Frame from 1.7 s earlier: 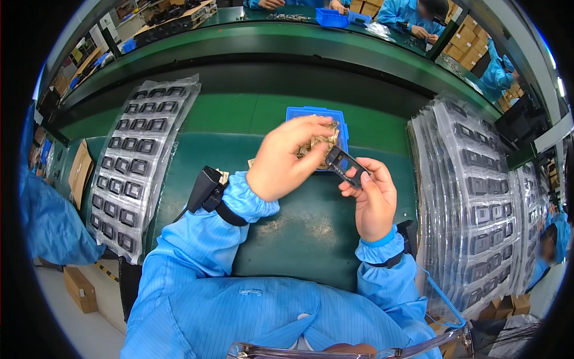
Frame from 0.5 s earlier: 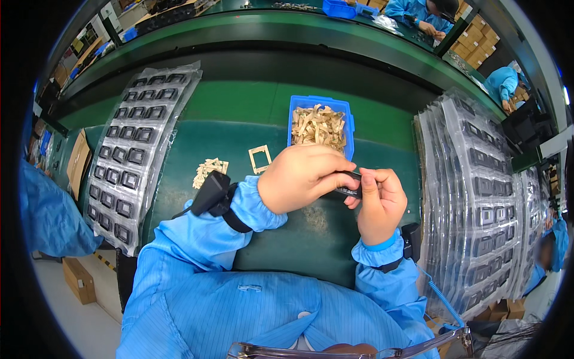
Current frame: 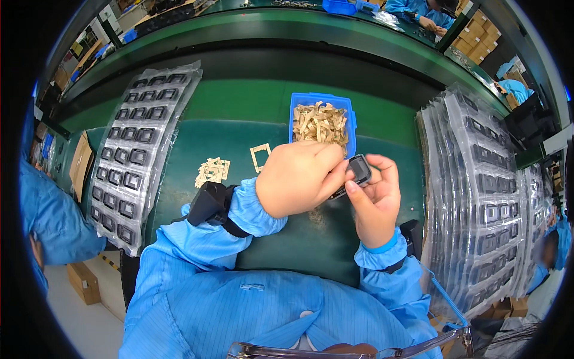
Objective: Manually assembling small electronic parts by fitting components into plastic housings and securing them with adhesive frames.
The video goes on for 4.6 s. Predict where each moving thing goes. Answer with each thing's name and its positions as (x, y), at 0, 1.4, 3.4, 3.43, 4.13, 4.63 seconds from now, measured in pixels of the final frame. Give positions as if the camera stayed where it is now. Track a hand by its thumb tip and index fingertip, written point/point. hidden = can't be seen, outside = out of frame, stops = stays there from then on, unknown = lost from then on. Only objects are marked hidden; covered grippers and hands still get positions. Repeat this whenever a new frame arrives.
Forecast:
black plastic housing: (352, 174) (346, 160) (348, 156) stops
left hand: (342, 170)/(330, 169) (335, 159)/(339, 148) (345, 175)/(348, 165) (345, 175)/(348, 165) (348, 177)/(351, 167) (339, 164)/(336, 158)
right hand: (347, 183)/(360, 157) (348, 179)/(354, 152) (344, 186)/(354, 166) stops

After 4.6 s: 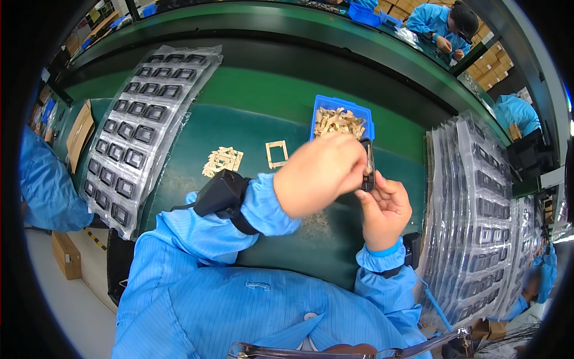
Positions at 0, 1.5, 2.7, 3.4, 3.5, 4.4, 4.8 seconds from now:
black plastic housing: (367, 165) (363, 182) (363, 194) (505, 117) (505, 117) hidden hidden
left hand: (358, 172)/(356, 165) (360, 186)/(371, 172) (355, 184)/(352, 180) (337, 240)/(345, 229) (336, 243)/(343, 234) (328, 237)/(329, 230) (220, 149)/(221, 142)
right hand: (359, 193)/(373, 177) (366, 187)/(374, 178) (384, 184)/(371, 176) (493, 114)/(496, 113) (494, 121)/(497, 121) (490, 146)/(501, 153) (418, 112)/(429, 112)

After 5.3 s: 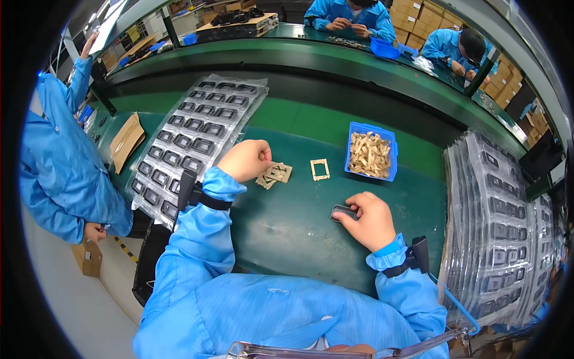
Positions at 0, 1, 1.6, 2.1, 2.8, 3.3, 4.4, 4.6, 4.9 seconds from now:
rectangular adhesive frame: hidden (399, 184) (387, 187) (389, 183) (388, 192) (386, 197) (389, 191) (382, 188) (361, 202)
left hand: (269, 165)/(266, 161) (378, 195)/(386, 187) (380, 190)/(381, 186) (363, 160)/(364, 154) (381, 188)/(388, 181) (376, 197)/(384, 187) (374, 182)/(383, 175) (364, 195)/(372, 190) (347, 199)/(347, 195)
right hand: (337, 216)/(350, 206) (396, 190)/(392, 190) (387, 196)/(390, 185) (401, 186)/(398, 183) (389, 194)/(388, 187) (385, 197)/(383, 192) (397, 189)/(391, 188) (391, 191)/(385, 190) (364, 216)/(380, 187)

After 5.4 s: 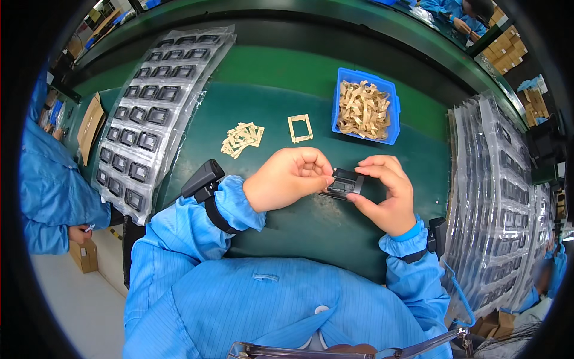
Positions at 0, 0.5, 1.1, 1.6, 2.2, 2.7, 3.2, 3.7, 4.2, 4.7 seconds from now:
black plastic housing: (339, 189) (327, 187) (335, 194) (333, 195) (334, 195) (332, 195) (328, 195) (334, 178) (388, 146) (389, 145)
rectangular adhesive frame: (345, 181) (371, 161) (339, 193) (333, 194) hidden hidden hidden hidden hidden hidden
left hand: (330, 182)/(330, 177) (321, 214)/(322, 191) (322, 209)/(336, 168) (314, 211)/(326, 189) (315, 207)/(324, 191) (320, 222)/(331, 205) (317, 201)/(325, 184) (322, 182)/(327, 170) (380, 134)/(376, 131) (376, 131)/(377, 121)
right hand: (351, 196)/(359, 169) (374, 181)/(384, 160) (352, 208)/(358, 188) (345, 207)/(350, 188) (343, 213)/(350, 186) (351, 198)/(356, 178) (345, 199)/(342, 189) (339, 181)/(345, 176) (391, 143)/(389, 134) (385, 163)/(392, 150)

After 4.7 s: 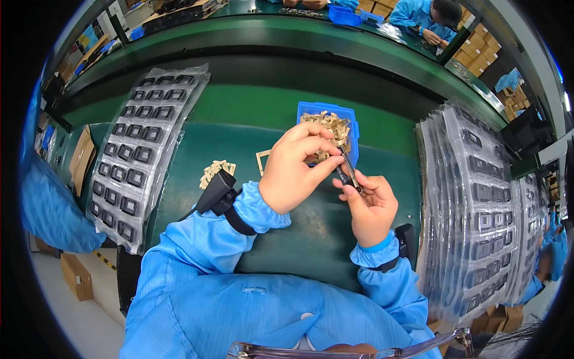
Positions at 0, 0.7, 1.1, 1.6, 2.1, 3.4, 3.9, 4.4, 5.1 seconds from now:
black plastic housing: (348, 171) (375, 158) (349, 177) (346, 182) (345, 193) (346, 175) (346, 168) (341, 172) (350, 181)
left hand: (333, 159)/(333, 150) (329, 126)/(329, 119) (349, 170)/(359, 156) (344, 189)/(350, 175) (343, 187)/(348, 178) (337, 168)/(334, 160) (339, 183)/(344, 171) (331, 172)/(331, 166) (336, 165)/(348, 150)
right hand: (346, 187)/(352, 174) (370, 169)/(379, 155) (369, 176)/(359, 168) (354, 189)/(357, 177) (359, 188)/(356, 181) (358, 179)/(358, 166) (343, 192)/(351, 168) (342, 194)/(346, 169) (356, 181)/(356, 172)

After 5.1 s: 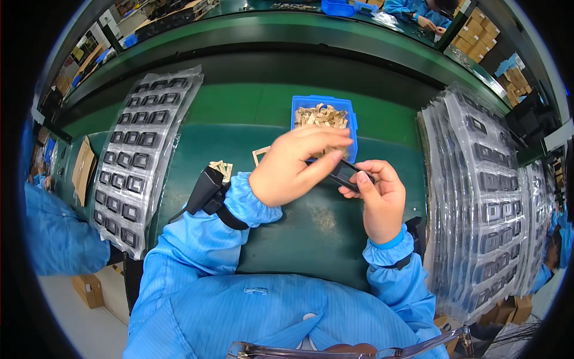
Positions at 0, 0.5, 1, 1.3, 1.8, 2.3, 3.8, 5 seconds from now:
black plastic housing: (351, 175) (343, 180) (349, 188) (341, 197) (366, 163) (495, 74) hidden hidden
tan backing paper strip: hidden hidden hidden (366, 189) (333, 98) hidden hidden hidden
left hand: (335, 159)/(346, 143) (339, 176)/(347, 166) (343, 184)/(339, 178) (347, 180)/(353, 166) (327, 115)/(331, 101) (325, 233)/(331, 228) (215, 166)/(207, 159) (336, 178)/(345, 163)
right hand: (357, 175)/(356, 166) (354, 180)/(354, 170) (368, 172)/(351, 169) (349, 177)/(340, 172) (369, 162)/(370, 152) (505, 76)/(509, 74) (332, 183)/(336, 173) (348, 173)/(341, 168)

